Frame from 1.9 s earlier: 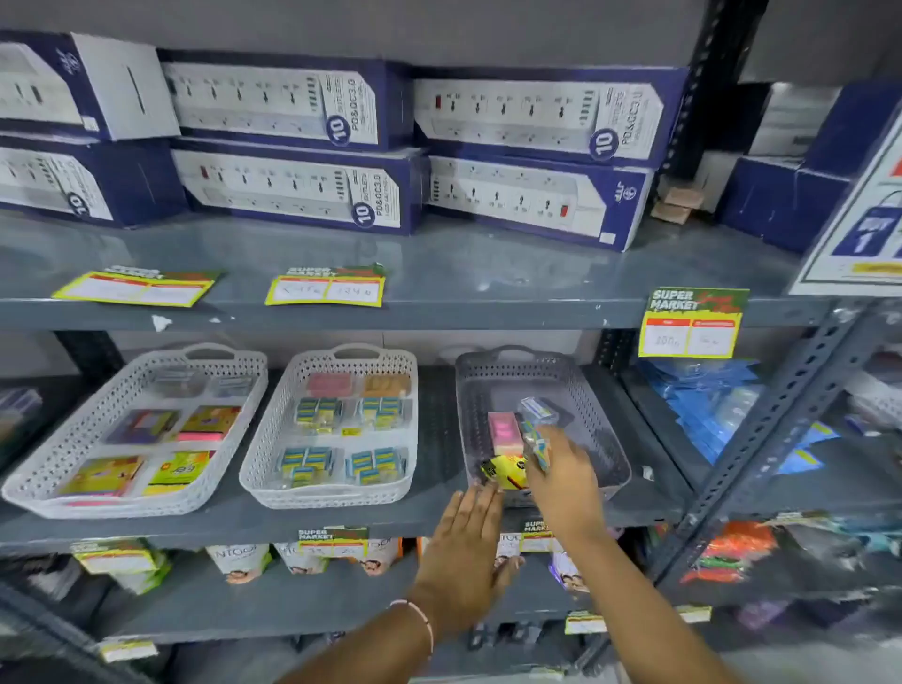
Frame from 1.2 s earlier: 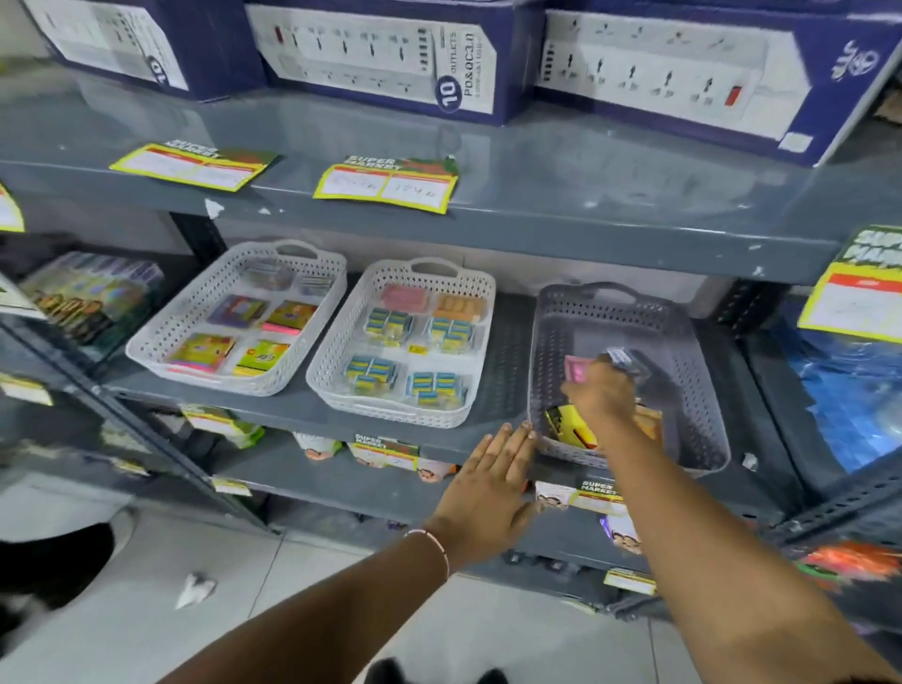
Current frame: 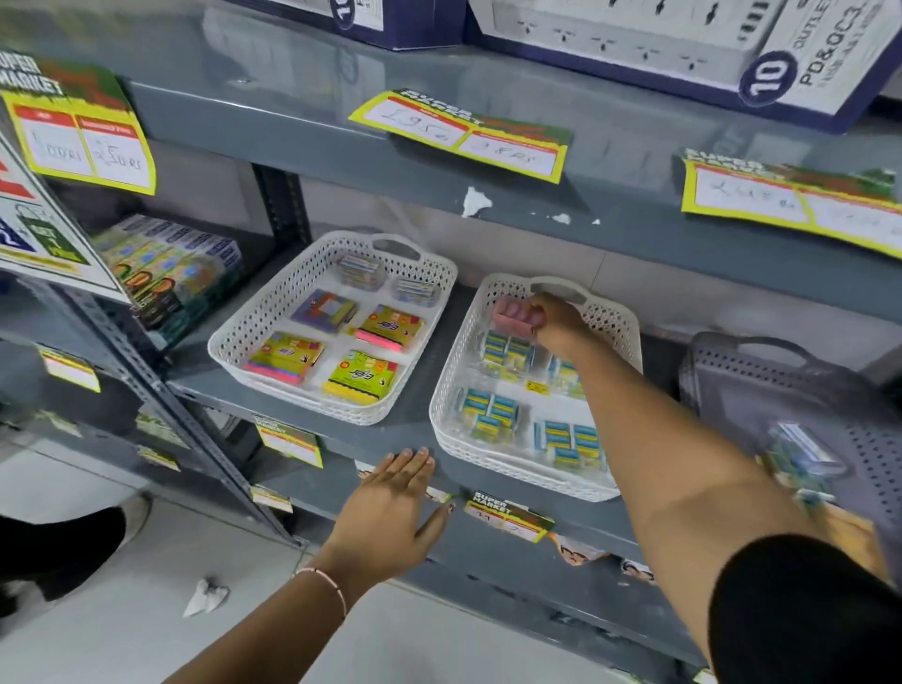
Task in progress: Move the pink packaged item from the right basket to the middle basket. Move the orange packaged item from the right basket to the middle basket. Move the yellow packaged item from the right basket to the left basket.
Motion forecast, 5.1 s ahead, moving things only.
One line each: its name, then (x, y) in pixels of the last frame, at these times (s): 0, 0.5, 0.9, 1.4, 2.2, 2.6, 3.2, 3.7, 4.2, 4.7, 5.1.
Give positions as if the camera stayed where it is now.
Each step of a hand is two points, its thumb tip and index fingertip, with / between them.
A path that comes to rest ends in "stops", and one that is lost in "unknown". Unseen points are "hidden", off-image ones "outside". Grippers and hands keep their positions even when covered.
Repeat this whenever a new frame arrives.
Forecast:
orange packaged item: (850, 536) (850, 536) (850, 536) (850, 536) (781, 427) (602, 330) (577, 333) (589, 335) stops
yellow packet with black markings: (769, 526) (769, 526) (769, 526) (769, 526) (769, 526) (769, 526) (769, 526) (769, 526) (768, 514) (754, 509) (681, 388)
left hand: (443, 508)/(424, 470) (443, 499)/(424, 469) (526, 591)/(519, 540) (690, 624)/(669, 560) (643, 601)/(629, 532) (589, 586)/(573, 536) (594, 581)/(571, 524) (595, 579)/(569, 529) (674, 599)/(632, 548) (650, 601)/(634, 540) (493, 542)/(476, 484)
right hand: (541, 326)/(529, 317) (544, 314)/(531, 308) (641, 372)/(635, 345) outside (761, 457)/(782, 434) (616, 338)/(610, 325) (589, 329)/(584, 333) (653, 367)/(654, 335) (763, 542)/(799, 529) (750, 537)/(776, 529) (669, 443)/(683, 410)

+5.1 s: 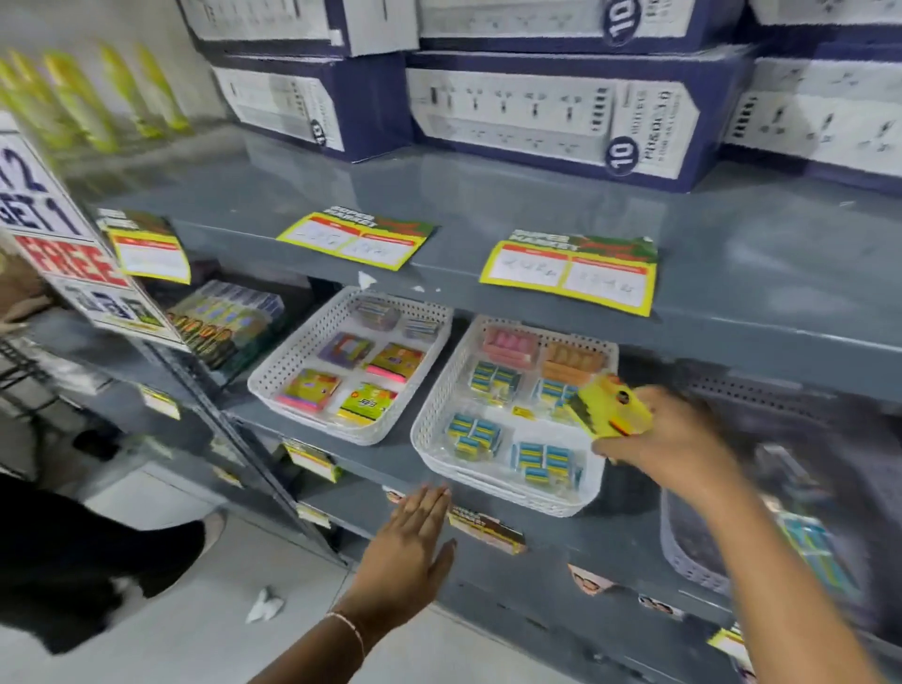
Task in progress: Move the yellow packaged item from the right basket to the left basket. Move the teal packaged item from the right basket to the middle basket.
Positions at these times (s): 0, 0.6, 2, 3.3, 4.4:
yellow packet with black markings: (609, 408) (356, 390) (362, 402) stops
teal striped pack: (817, 553) hidden hidden (505, 422) (472, 425)
left hand: (453, 544)/(446, 494) (394, 506)/(400, 468) (629, 617)/(632, 563) (504, 559)/(515, 515) (484, 562)/(498, 516)
right hand: (592, 456)/(616, 427) (350, 412)/(373, 382) (736, 477)/(745, 472) (490, 446)/(511, 413) (489, 419)/(499, 389)

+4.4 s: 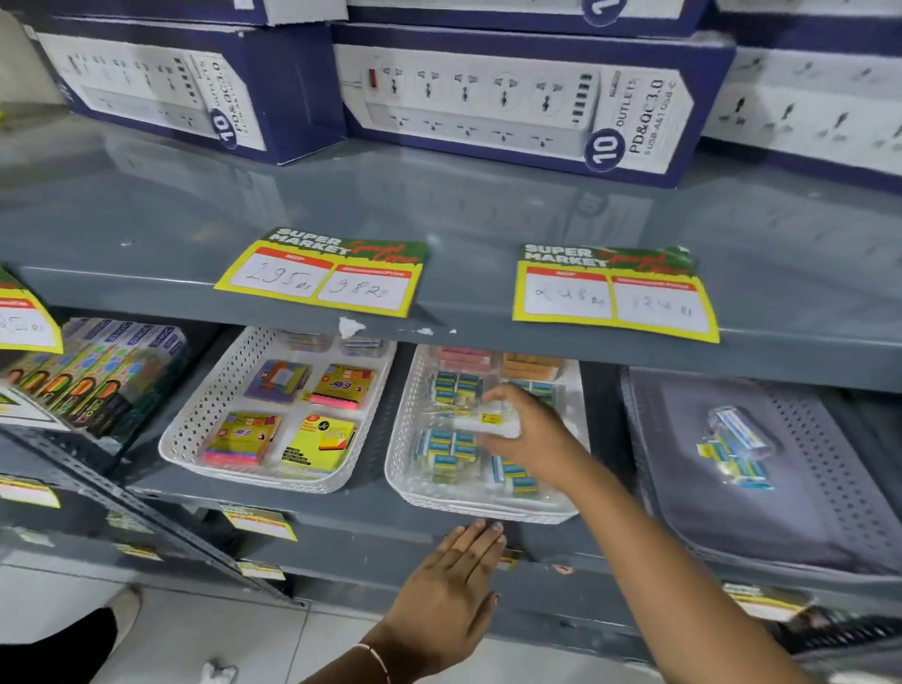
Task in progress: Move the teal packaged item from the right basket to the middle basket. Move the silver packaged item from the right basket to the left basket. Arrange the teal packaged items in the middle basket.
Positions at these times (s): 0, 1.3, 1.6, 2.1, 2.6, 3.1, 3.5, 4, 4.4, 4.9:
silver packaged item: (740, 430) (749, 416) (588, 375) (398, 339) (350, 334) (351, 336) (353, 338) (362, 339) stops
left hand: (496, 596)/(500, 541) (653, 606)/(640, 542) (568, 610)/(559, 545) (403, 554)/(391, 502) (387, 546)/(378, 504) (384, 547)/(377, 505) (384, 545)/(378, 505) (382, 544)/(377, 506) (531, 634)/(536, 589) (660, 598)/(632, 560)
right hand: (478, 442)/(482, 406) (719, 435)/(734, 406) (575, 402)/(582, 369) (401, 360)/(402, 345) (351, 345)/(360, 331) (359, 347)/(357, 335) (366, 342)/(361, 331) (355, 344)/(360, 320) (539, 401)/(535, 386) (711, 467)/(738, 449)

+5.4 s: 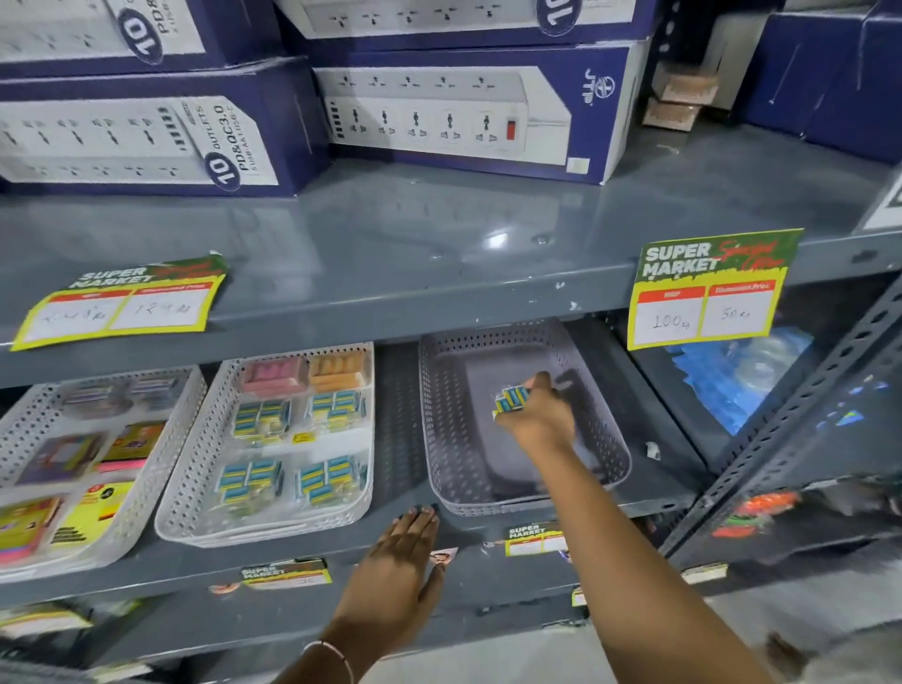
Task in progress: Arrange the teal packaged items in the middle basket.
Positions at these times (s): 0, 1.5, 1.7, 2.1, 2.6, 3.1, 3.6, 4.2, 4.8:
teal striped pack: (512, 402) (308, 475) (307, 478) (315, 476) (327, 474) stops
left hand: (441, 556)/(430, 532) (307, 581)/(318, 576) (308, 574)/(315, 574) (246, 439)/(270, 451) (279, 417)/(301, 437) (287, 417)/(297, 438) (287, 417)/(297, 437) (187, 420)/(216, 426) (187, 417)/(214, 437)
right hand: (498, 419)/(529, 393) (330, 499)/(309, 453) (321, 517)/(313, 457) (292, 435)/(333, 419) (318, 407)/(329, 424) (320, 407)/(346, 423) (317, 407)/(341, 422) (252, 430)/(259, 435) (244, 425)/(271, 440)

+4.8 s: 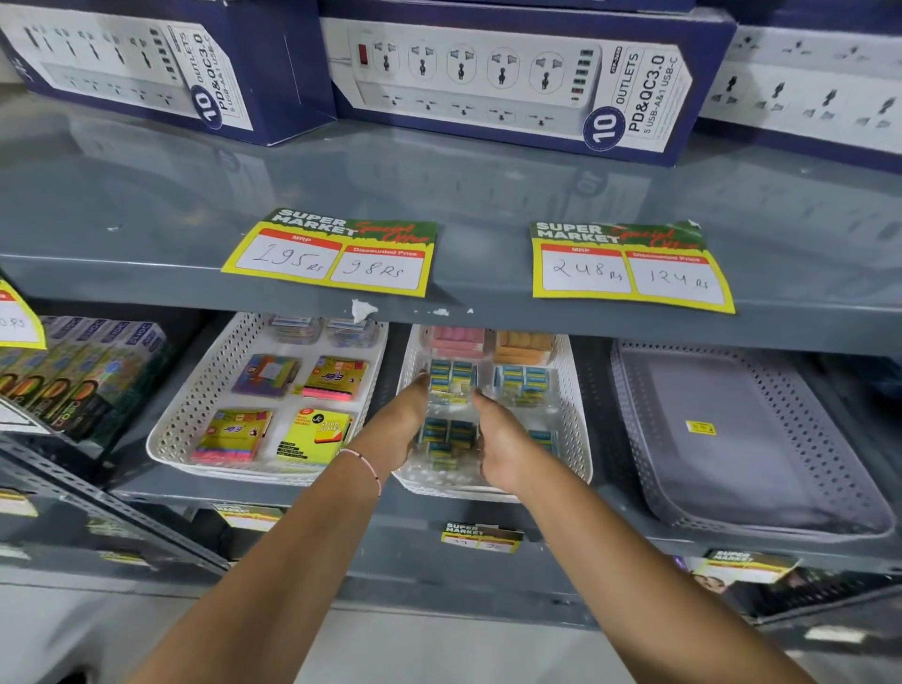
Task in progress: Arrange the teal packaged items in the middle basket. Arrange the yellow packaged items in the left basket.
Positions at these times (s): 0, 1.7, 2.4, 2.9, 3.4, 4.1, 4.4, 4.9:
yellow packet with black markings: (314, 436) (314, 436) (314, 436) (314, 436) (302, 433) (261, 439) (243, 440) (211, 439)
left hand: (429, 367)/(431, 390) (502, 360)/(505, 358) unknown

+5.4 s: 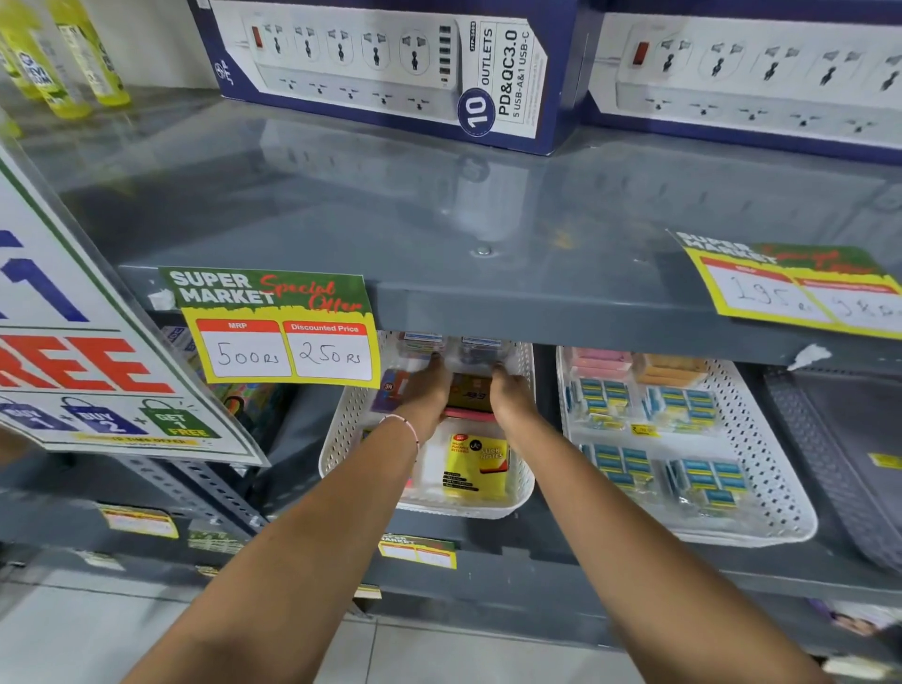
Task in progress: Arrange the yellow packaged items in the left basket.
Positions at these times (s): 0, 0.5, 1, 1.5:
left hand: (437, 345)/(451, 381) (393, 391)/(378, 414) (398, 405)/(377, 427) (416, 398)/(414, 407)
right hand: (495, 360)/(493, 381) (449, 383)/(434, 402) (416, 402)/(408, 416) (455, 377)/(446, 382)

